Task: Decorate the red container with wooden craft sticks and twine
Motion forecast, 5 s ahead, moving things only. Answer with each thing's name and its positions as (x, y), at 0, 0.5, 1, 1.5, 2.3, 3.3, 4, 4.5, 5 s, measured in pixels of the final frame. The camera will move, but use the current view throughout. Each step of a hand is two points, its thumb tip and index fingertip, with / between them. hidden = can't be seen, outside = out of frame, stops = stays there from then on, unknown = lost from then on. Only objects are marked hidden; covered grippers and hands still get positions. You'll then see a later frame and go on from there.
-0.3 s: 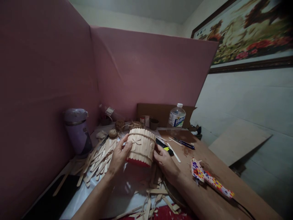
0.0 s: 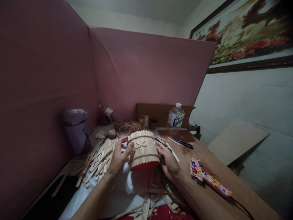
red container covered in craft sticks: (143, 150) (141, 156) (141, 157) (141, 159) stops
left hand: (133, 143)/(129, 138) (131, 145)/(128, 147) (133, 147)/(129, 149) stops
right hand: (155, 146)/(152, 139) (155, 145)/(151, 145) (153, 158)/(153, 161) (153, 157)/(154, 163) (151, 159)/(154, 163) (156, 158)/(155, 160) (161, 156)/(159, 158) (155, 157)/(154, 160) (162, 153)/(162, 157)

